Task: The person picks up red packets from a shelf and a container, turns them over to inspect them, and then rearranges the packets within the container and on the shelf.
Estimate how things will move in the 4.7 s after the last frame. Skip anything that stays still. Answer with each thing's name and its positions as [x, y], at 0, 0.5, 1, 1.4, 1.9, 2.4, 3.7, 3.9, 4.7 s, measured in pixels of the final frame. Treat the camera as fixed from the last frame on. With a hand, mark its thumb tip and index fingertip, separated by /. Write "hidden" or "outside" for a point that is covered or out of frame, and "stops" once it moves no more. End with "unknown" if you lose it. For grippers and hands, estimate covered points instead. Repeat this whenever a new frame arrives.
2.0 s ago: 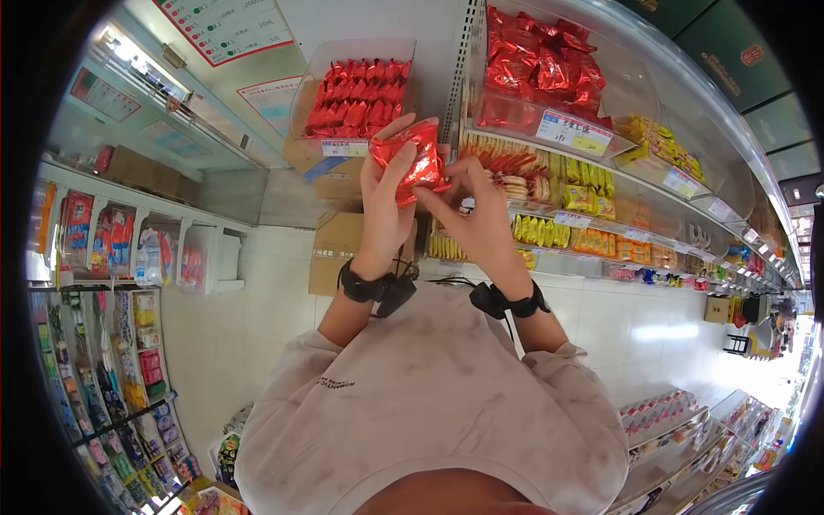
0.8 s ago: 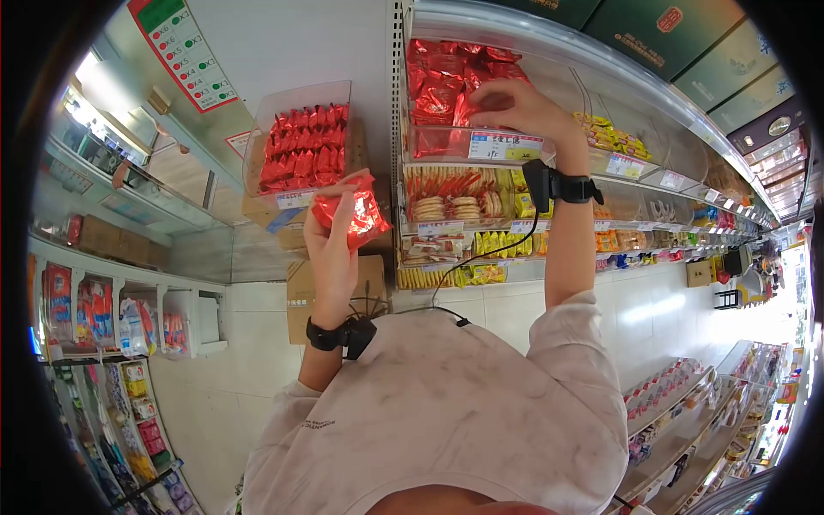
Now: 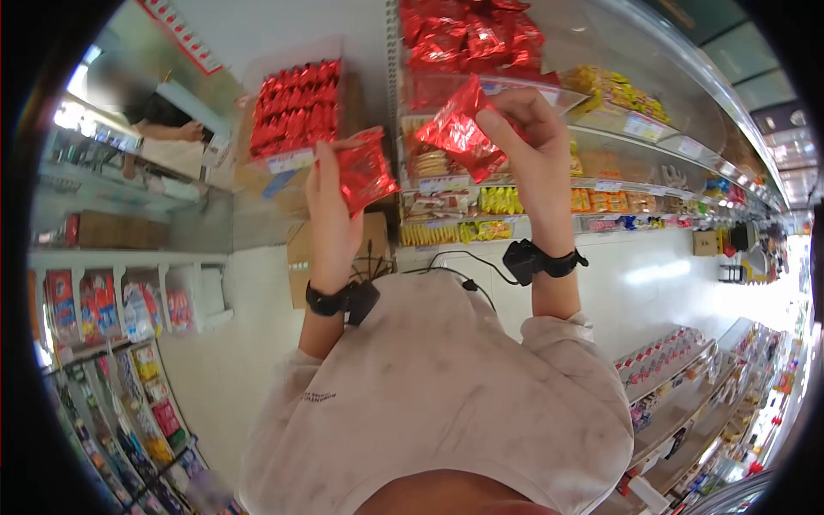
red foil snack packet: [463, 129] [411, 189] [403, 188] [388, 177] [366, 164] [360, 165] hidden hidden hidden
red foil snack packet: hidden hidden hidden hidden [441, 45] [436, 41] [357, 165] [353, 163] [350, 182]
left hand: [316, 146]/[357, 140] [327, 146]/[378, 147] [347, 148]/[387, 149] [392, 176]/[386, 140] [370, 160]/[353, 142] [366, 158]/[348, 139] [326, 173]/[332, 139] [328, 169]/[332, 138] [347, 195]/[341, 146]
right hand: [481, 119]/[487, 86] [404, 192]/[399, 156] [397, 194]/[399, 154] [394, 166]/[412, 146] [461, 37]/[465, 23] [434, 37]/[439, 19] [393, 169]/[398, 149] [388, 169]/[393, 149] [386, 200]/[389, 169]

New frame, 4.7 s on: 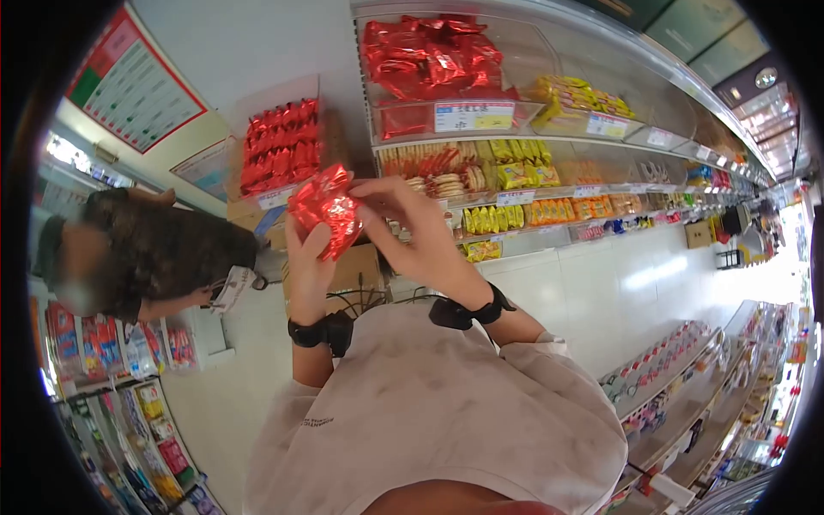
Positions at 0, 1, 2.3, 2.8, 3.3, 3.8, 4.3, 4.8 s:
red foil snack packet: [327, 209] [376, 190] [271, 193] [248, 114] [255, 107] [261, 108] stops
left hand: [325, 221]/[319, 177] [363, 191]/[339, 174] [274, 194]/[269, 180] [232, 128]/[238, 127] [245, 115]/[244, 113] [243, 131]/[242, 116] [247, 124]/[243, 103] [259, 127]/[258, 100]
right hand: [359, 221]/[359, 194] [391, 204]/[383, 169] [275, 229]/[295, 165] [236, 138]/[269, 105] [252, 124]/[269, 105] [260, 119]/[270, 102] [257, 120]/[269, 98] [262, 124]/[265, 103]

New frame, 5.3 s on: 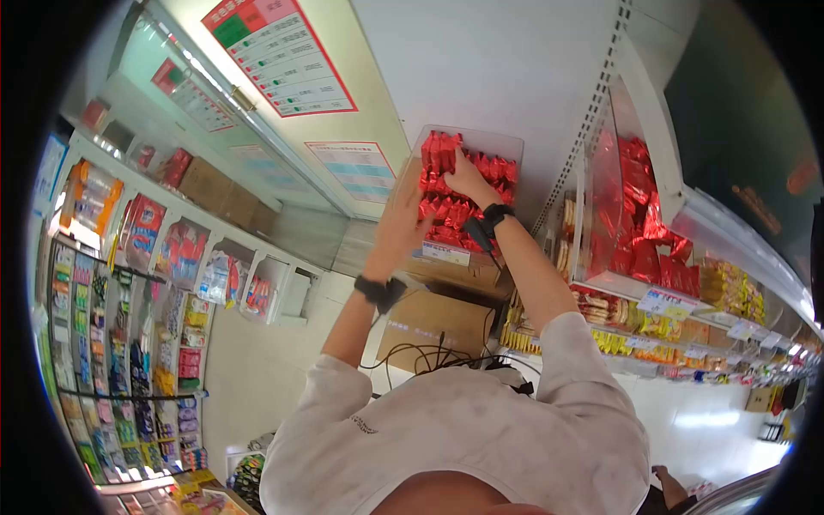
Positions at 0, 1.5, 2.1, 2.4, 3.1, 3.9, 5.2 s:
left hand: [433, 216]/[421, 188] [367, 96]/[375, 94] [387, 80]/[385, 75] [388, 83]/[385, 77] [357, 144]/[368, 137] [385, 291]/[397, 289] [453, 329]/[479, 305]
right hand: [447, 173]/[458, 147] [449, 262]/[456, 236] [446, 259]/[455, 229] [447, 256]/[455, 228] [451, 275]/[456, 240] [662, 265]/[680, 255] [684, 230]/[691, 207]

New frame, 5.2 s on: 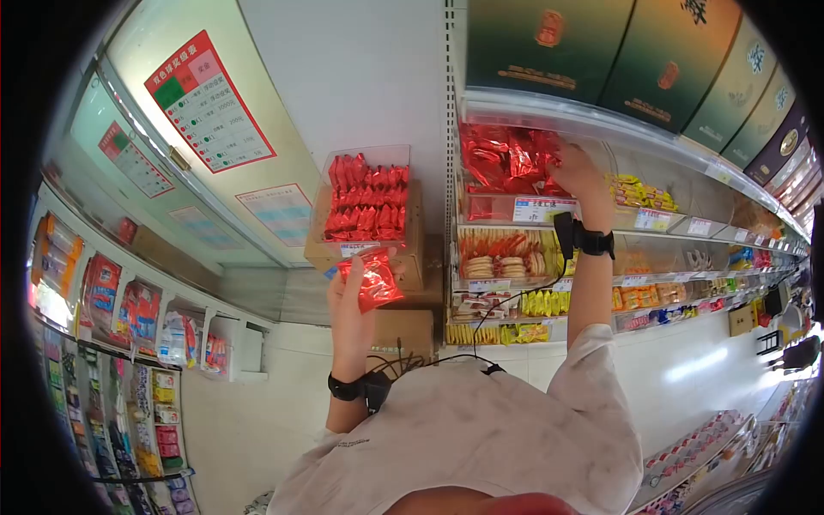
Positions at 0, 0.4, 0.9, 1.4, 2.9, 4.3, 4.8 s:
red foil snack packet: [373, 279] [405, 264] [393, 273] [401, 279] hidden hidden hidden
red foil snack packet: [551, 160] [548, 156] [549, 148] [441, 237] [383, 273] [355, 283] hidden
red foil snack packet: hidden hidden hidden hidden hidden [377, 276] [307, 312]
left hand: [350, 262]/[372, 248] [378, 247]/[397, 232] [371, 262]/[384, 242] [373, 263]/[397, 244] [357, 263]/[374, 252] [344, 266]/[356, 254] [305, 305]/[306, 289]
right hand: [551, 159]/[552, 140] [542, 173]/[546, 154] [548, 152]/[563, 123] [436, 259]/[459, 206] [408, 285]/[407, 253] [397, 286]/[396, 256] [319, 319]/[318, 300]

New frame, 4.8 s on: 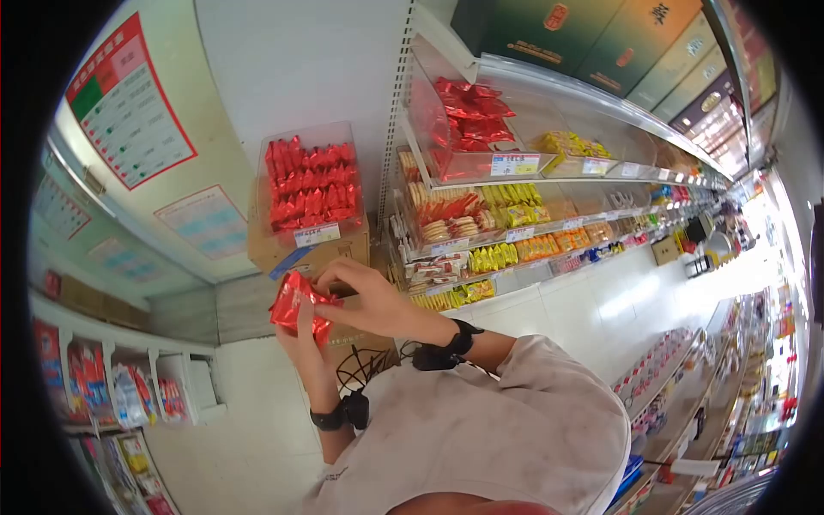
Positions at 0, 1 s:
red foil snack packet: [304, 306] [324, 275]
left hand: [299, 299]/[290, 283] [324, 266]/[309, 253]
right hand: [324, 310]/[318, 288] [502, 125]/[501, 119]

